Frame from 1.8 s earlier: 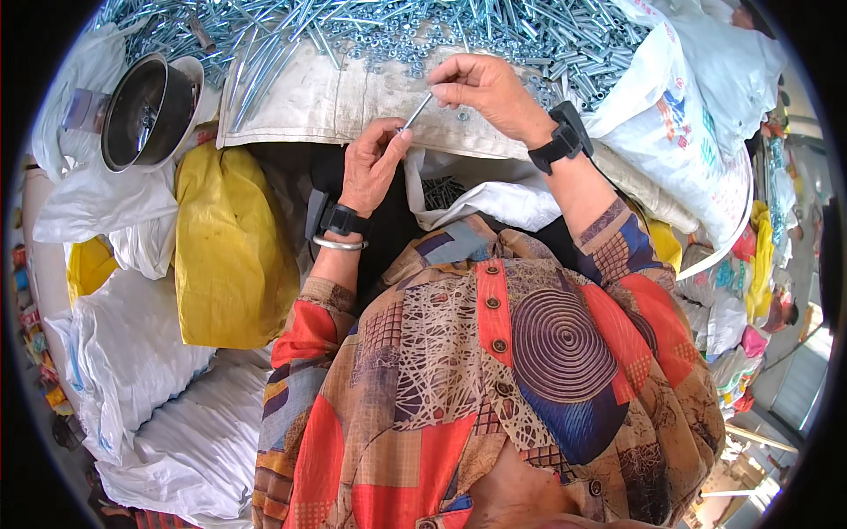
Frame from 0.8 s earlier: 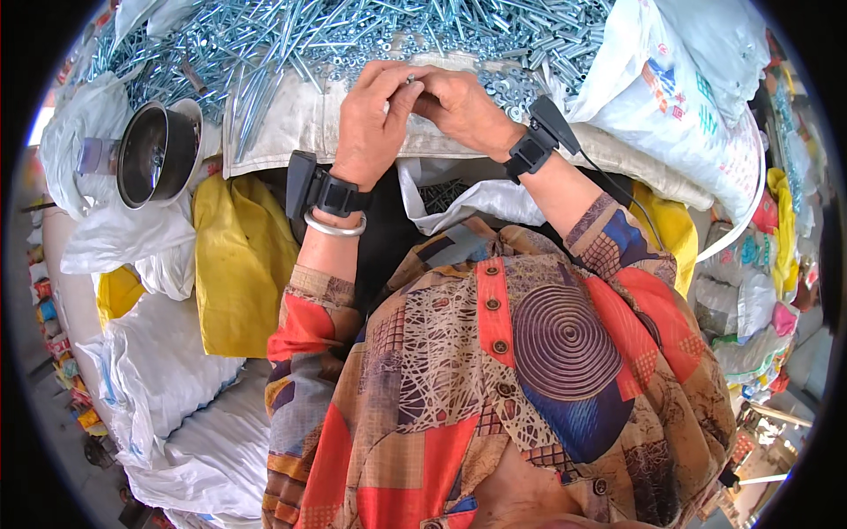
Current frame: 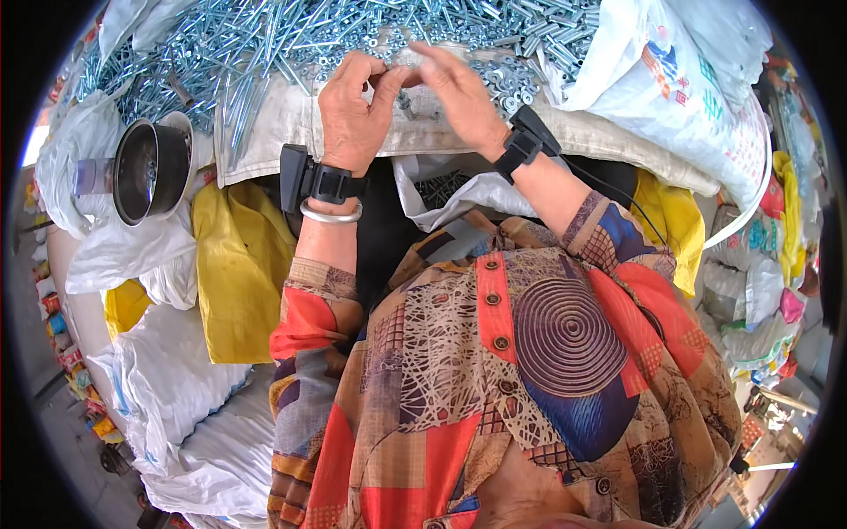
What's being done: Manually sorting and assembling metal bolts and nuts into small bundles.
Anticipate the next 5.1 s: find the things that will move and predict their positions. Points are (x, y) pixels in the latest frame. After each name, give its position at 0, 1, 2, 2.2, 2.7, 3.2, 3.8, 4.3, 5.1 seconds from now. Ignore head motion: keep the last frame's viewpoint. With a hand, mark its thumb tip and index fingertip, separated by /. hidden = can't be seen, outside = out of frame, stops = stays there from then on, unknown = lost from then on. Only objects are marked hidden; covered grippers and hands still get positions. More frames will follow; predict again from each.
single silver bolt: (394, 69) (390, 68) (407, 141) hidden hidden hidden hidden hidden hidden
left hand: (404, 72)/(386, 75) (400, 76)/(386, 76) (397, 133)/(390, 138) (405, 158)/(394, 141) (360, 149)/(352, 146) (360, 152)/(353, 151) (363, 153)/(355, 153) (364, 152)/(357, 152) (282, 110)/(276, 114)
right hand: (423, 67)/(411, 49) (437, 65)/(420, 55) (419, 150)/(421, 141) (454, 176)/(439, 175) (568, 492)/(539, 481) (558, 471)/(534, 460) (530, 446)/(510, 435) (537, 473)/(517, 462) (459, 97)/(465, 94)

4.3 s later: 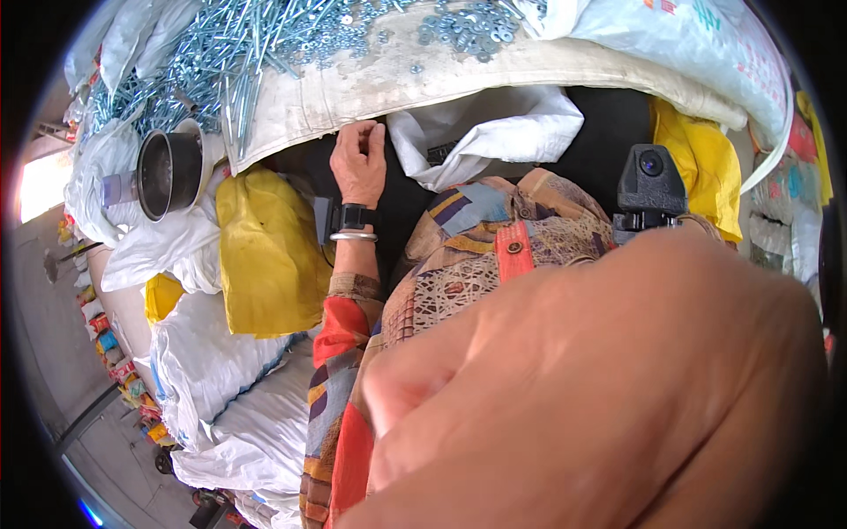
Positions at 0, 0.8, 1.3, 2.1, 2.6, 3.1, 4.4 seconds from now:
bundle of long silver bolts: (240, 108) (240, 108) (240, 108) (233, 74) (241, 71) (247, 69) (256, 54)
left hand: (379, 126)/(373, 127) (290, 97)/(285, 102) (256, 107)/(234, 109) (259, 95)/(235, 80) (258, 94)/(234, 81) (263, 91)/(247, 87) (279, 69)/(273, 87)
right hand: (543, 483)/(521, 467) (467, 56)/(473, 52) (472, 59)/(477, 54) stops

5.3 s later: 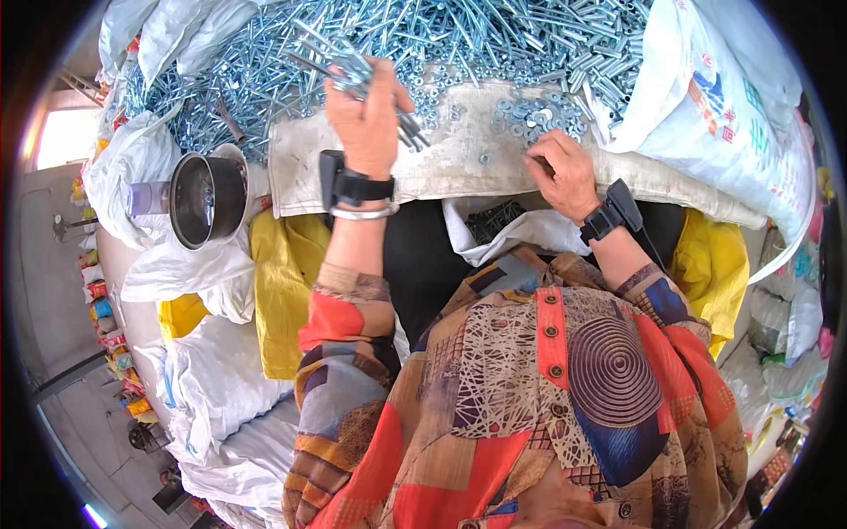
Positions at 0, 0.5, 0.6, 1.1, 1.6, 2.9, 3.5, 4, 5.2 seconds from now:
bundle of long silver bolts: (360, 87) (423, 110) (417, 115) (415, 122) (418, 126) (471, 201) (500, 188) (453, 186) (459, 150)
left hand: (389, 67)/(386, 68) (455, 104)/(442, 106) (447, 102)/(443, 106) (448, 118)/(439, 110) (447, 119)/(441, 117) (487, 218)/(491, 208) (465, 211)/(454, 161) (489, 170)/(493, 179) (492, 151)/(485, 134)
right hand: (532, 160)/(536, 155) (528, 163)/(532, 158) (528, 163)/(531, 158) (530, 160)/(532, 155) (531, 162)/(531, 157) (494, 230)/(476, 246) (494, 240)/(494, 239) (501, 197)/(497, 163) (463, 161)/(454, 139)

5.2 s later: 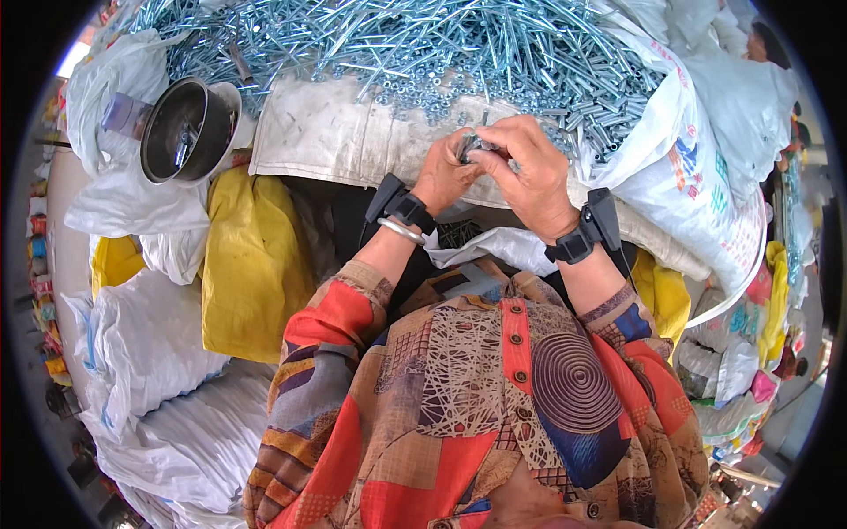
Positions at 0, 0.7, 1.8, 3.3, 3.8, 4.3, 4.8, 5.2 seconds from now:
bundle of long silver bolts: (470, 148) (458, 129) (460, 133) (478, 121) (480, 133) (473, 143) (479, 182) (480, 203)
left hand: (491, 160)/(488, 144) (493, 143)/(480, 147) (483, 152)/(483, 159) (480, 156)/(483, 131) (477, 163)/(482, 140) (481, 167)/(478, 145) (495, 220)/(484, 222) (496, 230)/(485, 232)
right hand: (480, 156)/(483, 133) (501, 105)/(500, 87) (559, 94)/(560, 82) (448, 147)/(439, 118) (444, 143)/(453, 134) (446, 134)/(447, 123) (502, 138)/(487, 124) (493, 211)/(495, 205)

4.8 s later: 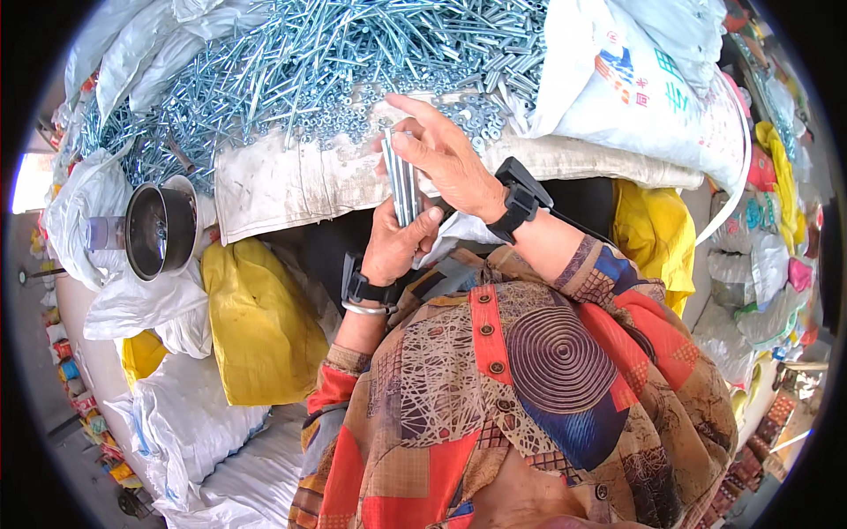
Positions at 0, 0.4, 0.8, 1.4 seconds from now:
bundle of long silver bolts: (402, 183) (419, 199) (395, 202) (349, 195)
single silver bolt: hidden hidden (429, 192) (390, 183)
left hand: (436, 210)/(429, 215) (443, 219)/(438, 224) (419, 219)/(421, 225) (381, 207)/(376, 216)
right hand: (397, 136)/(387, 127) (431, 203)/(434, 196) (435, 194)/(429, 193) (513, 98)/(504, 88)

